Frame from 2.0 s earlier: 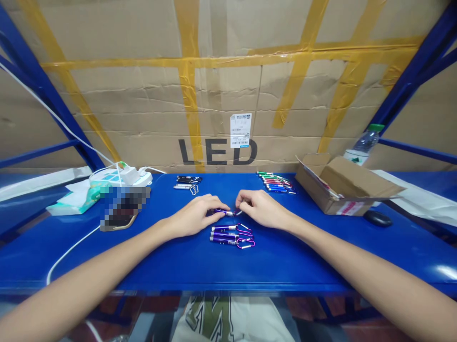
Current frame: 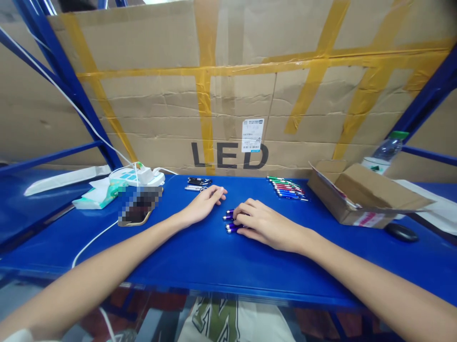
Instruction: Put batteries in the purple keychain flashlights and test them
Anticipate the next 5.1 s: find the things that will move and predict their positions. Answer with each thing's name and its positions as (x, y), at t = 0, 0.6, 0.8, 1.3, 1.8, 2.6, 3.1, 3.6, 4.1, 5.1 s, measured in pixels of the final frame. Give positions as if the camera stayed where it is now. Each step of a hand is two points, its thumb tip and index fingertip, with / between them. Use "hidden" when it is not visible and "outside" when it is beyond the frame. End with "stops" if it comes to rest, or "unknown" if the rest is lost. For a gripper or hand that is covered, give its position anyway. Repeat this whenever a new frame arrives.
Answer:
purple keychain flashlight: (233, 212) (235, 212) (243, 201) (246, 204) (248, 199) (245, 211) (249, 204) (251, 202) (249, 204) (247, 209)
left hand: (225, 186)/(227, 193) (221, 181)/(226, 190) (216, 174)/(224, 184) (207, 166)/(224, 179) (205, 166)/(223, 176) (203, 165)/(221, 175) (204, 165)/(222, 176) (203, 164)/(221, 175) (201, 165)/(224, 177) (200, 164)/(226, 178)
right hand: (238, 231)/(236, 230) (238, 216)/(237, 215) (242, 206)/(240, 203) (243, 208)/(245, 211) (243, 204)/(249, 209) (239, 214)/(250, 217) (242, 207)/(253, 214) (243, 205)/(253, 211) (241, 207)/(252, 214) (240, 213)/(252, 217)

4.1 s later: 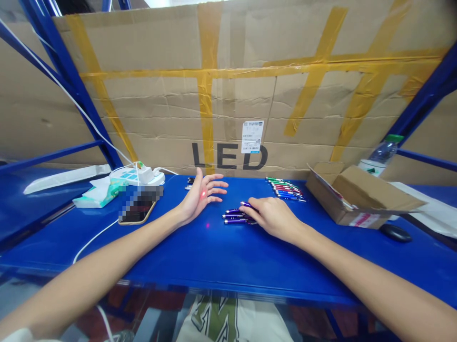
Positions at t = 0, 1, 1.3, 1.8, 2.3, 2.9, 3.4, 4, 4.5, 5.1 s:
purple keychain flashlight: (248, 204) (247, 209) (247, 210) (246, 211) (247, 222) (238, 237) (240, 212) (245, 205) stops
right hand: (241, 207)/(252, 214) (239, 212)/(251, 217) (239, 213)/(251, 219) (238, 213)/(250, 221) (236, 227)/(247, 229) (237, 238)/(244, 231) (239, 217)/(238, 217) (246, 206)/(251, 208) stops

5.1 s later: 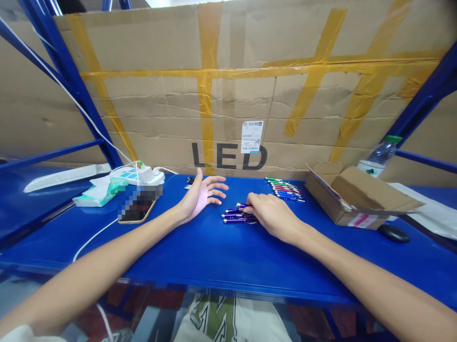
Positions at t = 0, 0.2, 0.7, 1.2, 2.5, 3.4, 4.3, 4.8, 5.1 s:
purple keychain flashlight: (244, 205) (243, 206) (243, 206) (240, 234) stops
purple keychain flashlight: (232, 216) (232, 216) (232, 216) (232, 216) (232, 216) (232, 216) (232, 216) (232, 216) (242, 221)
purple keychain flashlight: (234, 220) (234, 220) (234, 220) (234, 220) (243, 205) (242, 205) (241, 206) (238, 227) (240, 230)
right hand: (245, 206)/(250, 209) (244, 207)/(250, 209) (244, 209)/(248, 210) (236, 224)/(239, 226) (244, 207)/(245, 207) (245, 206)/(238, 200) (244, 206)/(236, 202) (239, 217)/(229, 216) (240, 221)/(239, 221)

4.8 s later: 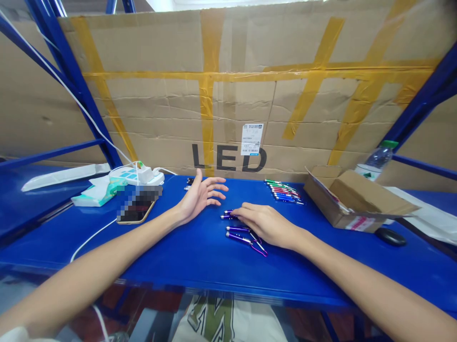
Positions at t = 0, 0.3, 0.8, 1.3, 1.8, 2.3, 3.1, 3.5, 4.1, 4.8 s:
purple keychain flashlight: (233, 213) (233, 213) (233, 213) (233, 213) (233, 213) (233, 213) (233, 213) (233, 213) (243, 214) (244, 206)
purple keychain flashlight: (231, 218) (241, 223) (244, 208) (242, 210) (242, 209) (242, 209) (242, 210) (241, 216) (243, 226) (243, 226)
right hand: (239, 219)/(228, 217) (239, 222)/(238, 222) (241, 211)/(236, 211) (242, 216)/(232, 214) (243, 216)/(232, 210) (243, 216)/(231, 210) (243, 217)/(231, 212) (239, 221)/(232, 217) (241, 216)/(239, 218) (243, 211)/(239, 208)

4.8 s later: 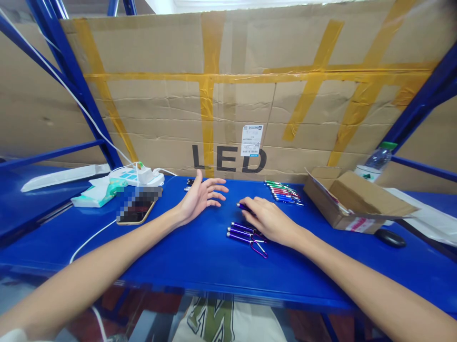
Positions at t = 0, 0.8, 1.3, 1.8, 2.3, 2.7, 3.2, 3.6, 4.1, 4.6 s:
purple keychain flashlight: (239, 237) (239, 237) (239, 237) (239, 237) (239, 237) (239, 237) (239, 237) (239, 236) (233, 225) (231, 225)
purple keychain flashlight: (245, 207) (245, 209) (243, 211) (242, 212) (242, 215) (243, 219) (247, 222) (245, 226) (239, 217) (233, 215)
purple keychain flashlight: (243, 227) (243, 227) (243, 227) (243, 227) (243, 227) (243, 227) (243, 227) (243, 230) (237, 220) (232, 218)
purple keychain flashlight: (240, 233) (240, 233) (240, 233) (240, 233) (240, 233) (240, 233) (240, 233) (241, 232) (235, 222) (231, 221)
left hand: (203, 166)/(227, 183) (204, 166)/(227, 183) (204, 166)/(227, 183) (204, 167)/(227, 182) (204, 167)/(227, 183) (232, 201)/(234, 203) (238, 246)/(243, 217) (240, 242)/(248, 226) (234, 229)/(240, 215) (234, 229)/(240, 215)
right hand: (244, 212)/(240, 209) (244, 213)/(235, 208) (244, 214)/(234, 208) (245, 216)/(235, 212) (243, 216)/(236, 215) (242, 221)/(240, 219) (246, 209)/(247, 216) (252, 202)/(253, 208) (252, 213)/(250, 213) (244, 218)/(240, 218)

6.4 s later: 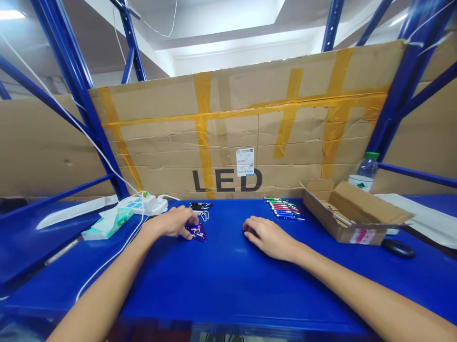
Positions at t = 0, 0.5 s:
right hand: (247, 232)/(246, 234) (266, 218)/(264, 218)

